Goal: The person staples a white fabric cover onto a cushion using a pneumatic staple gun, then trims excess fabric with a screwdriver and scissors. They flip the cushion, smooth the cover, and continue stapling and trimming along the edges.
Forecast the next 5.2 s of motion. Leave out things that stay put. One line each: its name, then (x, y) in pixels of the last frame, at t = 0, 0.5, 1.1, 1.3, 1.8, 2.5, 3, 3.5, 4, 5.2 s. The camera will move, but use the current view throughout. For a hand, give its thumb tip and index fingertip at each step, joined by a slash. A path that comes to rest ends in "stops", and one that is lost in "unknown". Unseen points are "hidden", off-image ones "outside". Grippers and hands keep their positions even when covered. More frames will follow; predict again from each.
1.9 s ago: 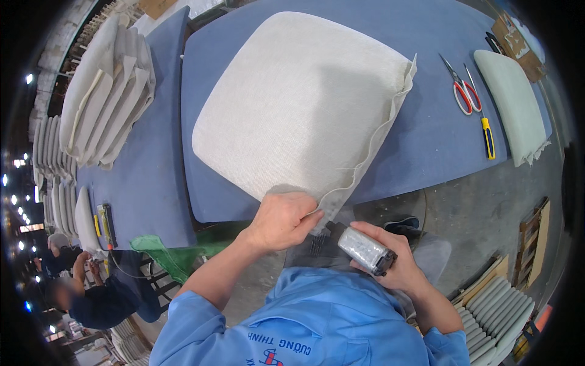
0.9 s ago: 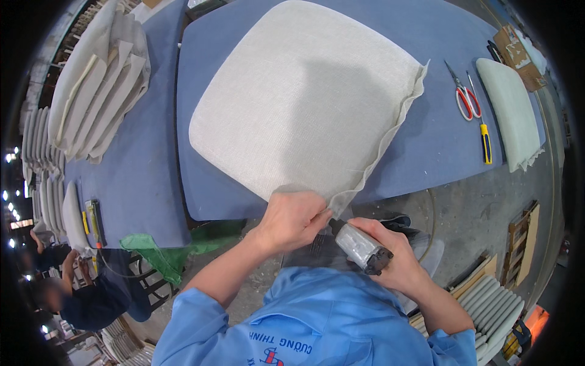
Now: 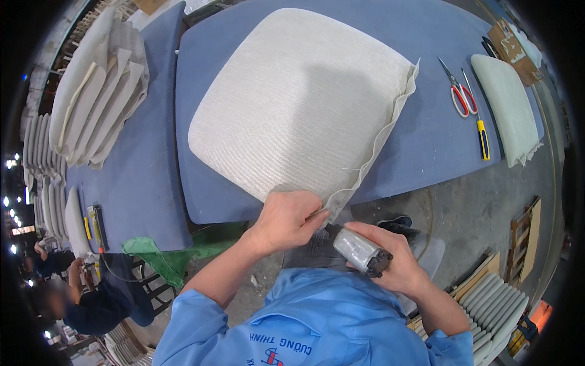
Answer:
white fabric-covered seat cushion: (302, 109) (308, 112) (324, 106) (328, 99) (328, 100) (329, 101) (324, 104) (317, 104) (318, 104) (322, 102)
silver pneumatic staple gun: (358, 251) (389, 243) (442, 134) (438, 124) (450, 127) stops
yellow-handled screwdriver: (478, 117) (478, 117) (478, 117) (478, 117) (478, 117) (481, 126) (399, 244) (397, 243) (406, 242) (386, 244)
left hand: (327, 215)/(307, 215) (323, 211)/(306, 211) (336, 195)/(314, 201) (343, 191)/(321, 196) (334, 196)/(316, 195) (341, 197)/(323, 190) (341, 190)/(323, 193) stops
right hand: (350, 265)/(350, 224) (372, 261)/(379, 219) (445, 108)/(441, 114) (446, 111)/(454, 112) (359, 212)/(356, 208) (477, 129)/(484, 127) (402, 253)/(402, 238) (400, 250)/(399, 236) (411, 248)/(409, 235) (390, 241)/(382, 254)

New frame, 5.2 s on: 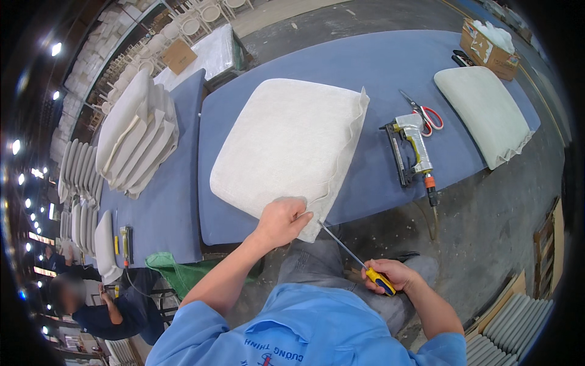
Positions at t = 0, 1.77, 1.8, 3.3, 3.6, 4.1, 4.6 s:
yellow-handled screwdriver: (364, 265) (389, 277) (386, 276) (378, 253) stops
right hand: (370, 264)/(364, 277) (386, 293)/(388, 273) (388, 292)/(388, 272) (393, 269)/(384, 250) (377, 265)/(368, 255) (380, 264)/(380, 256) (377, 264)/(377, 254)

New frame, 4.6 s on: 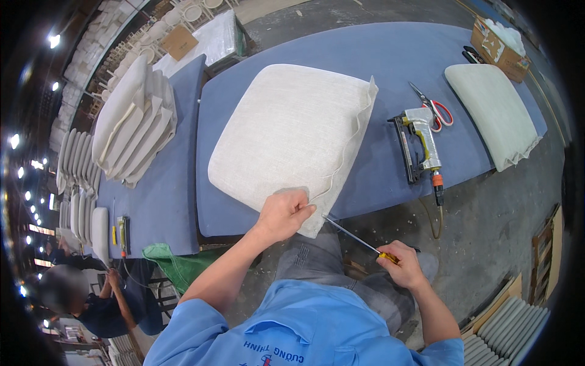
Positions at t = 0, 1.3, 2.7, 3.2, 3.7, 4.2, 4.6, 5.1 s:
yellow-handled screwdriver: (377, 252) (368, 251) (399, 272) (420, 269) (408, 270) (386, 267) (373, 252) (379, 246)
left hand: (313, 207)/(298, 210) (313, 207)/(297, 209) (345, 232)/(344, 221) (388, 211)/(391, 186) (328, 211)/(323, 209) (313, 207)/(305, 203) (314, 207)/(301, 206) (316, 208)/(302, 206)
right hand: (379, 261)/(380, 251) (373, 254)/(367, 253) (402, 276)/(399, 282) (419, 275)/(413, 273) (405, 274)/(406, 267) (385, 280)/(387, 263) (376, 263)/(374, 249) (384, 257)/(381, 242)

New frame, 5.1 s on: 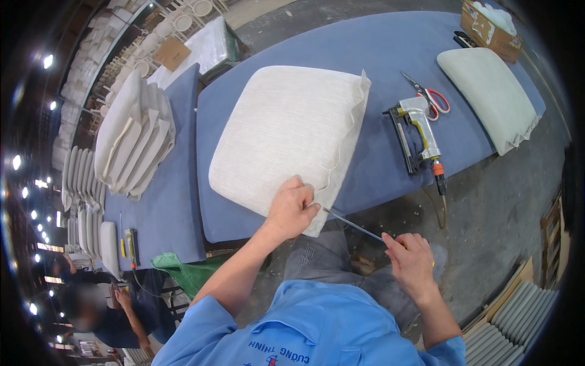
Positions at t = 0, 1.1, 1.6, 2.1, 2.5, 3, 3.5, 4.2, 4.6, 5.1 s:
white fabric-covered seat cushion: (289, 143) (291, 142) (292, 140) (293, 139) (293, 139) (298, 137) (301, 134) (293, 140) stops
silver pneumatic staple gun: (416, 135) (416, 135) (416, 135) (416, 135) (416, 135) (416, 135) (416, 135) (425, 127) (415, 219) (359, 239)
yellow-handled screwdriver: (384, 241) (369, 255) (373, 259) (397, 262) (397, 263) (398, 261) (471, 125) (464, 120) stops
left hand: (317, 207)/(303, 206) (315, 207)/(300, 206) (313, 204)/(302, 201) (318, 206)/(321, 198) (319, 203)/(319, 200) (336, 230)/(330, 224) (330, 203)/(317, 197) (287, 223)/(286, 233) (330, 206)/(314, 204) (325, 202)/(312, 207)
right hand: (390, 251)/(385, 236) (371, 253)/(363, 256) (372, 262)/(367, 269) (394, 258)/(388, 263) (394, 261)/(387, 265) (396, 271)/(390, 266) (467, 131)/(471, 125) (422, 125)/(431, 116) (395, 235)/(403, 193) (351, 254)/(347, 217)

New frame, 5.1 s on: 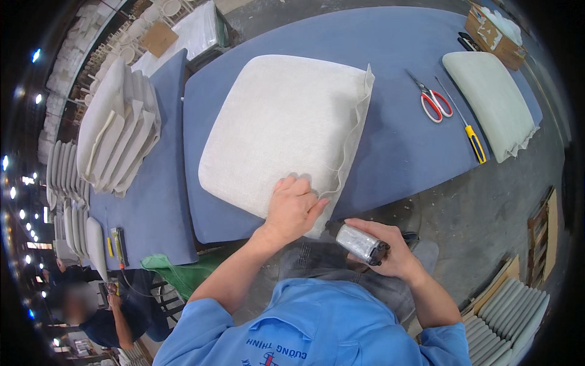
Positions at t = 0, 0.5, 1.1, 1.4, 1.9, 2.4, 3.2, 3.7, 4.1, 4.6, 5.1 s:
silver pneumatic staple gun: (359, 242) (354, 242) (348, 241) (359, 238) (356, 237) (364, 232) (353, 233) (358, 227) (353, 227) (418, 220) (426, 221)
left hand: (324, 203)/(310, 208) (324, 205)/(310, 211) (326, 206)/(312, 212) (323, 205)/(310, 210) (325, 208)/(311, 212) (327, 208)/(314, 209) (325, 207)/(313, 210) (324, 205)/(312, 209) (322, 205)/(313, 208) (323, 193)/(320, 151) (319, 195)/(305, 180)
right hand: (351, 257)/(348, 220) (349, 255)/(344, 218) (350, 252)/(340, 220) (351, 252)/(348, 215) (350, 252)/(343, 215) (353, 248)/(352, 210) (350, 248)/(344, 211) (355, 238)/(347, 204) (354, 241)/(345, 207) (401, 232)/(412, 201) (409, 232)/(419, 199)

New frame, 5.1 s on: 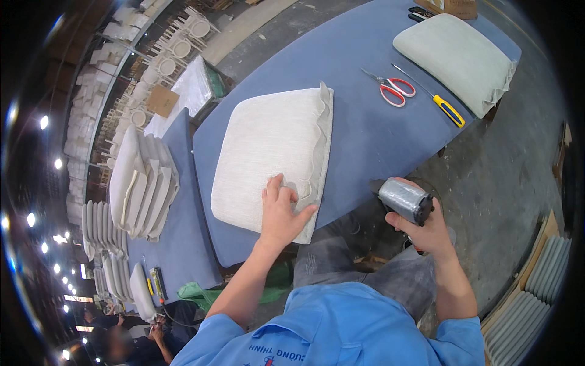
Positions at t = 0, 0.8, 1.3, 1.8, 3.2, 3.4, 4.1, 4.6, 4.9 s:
white fabric-covered seat cushion: (273, 161) (272, 162) (271, 163) (270, 162) (238, 173) (227, 161) (214, 148) (204, 153) (171, 169)
silver pneumatic staple gun: (403, 203) (401, 200) (407, 186) (384, 116) (370, 118) stops
left hand: (309, 207)/(292, 196) (304, 224)/(289, 187) (305, 234)/(295, 195) (313, 164)/(290, 139) (169, 250)/(191, 229) (157, 238)/(172, 213) (155, 200)/(151, 193) (145, 203)/(151, 191) (145, 207)/(147, 197)
right hand: (387, 218)/(392, 184) (384, 214)/(390, 183) (391, 184)/(393, 171) (369, 96)/(380, 101) (327, 29)/(324, 49) (307, 14)/(314, 34) (283, 2)/(278, 20) (262, 2)/(266, 7) (159, 210)/(146, 193)

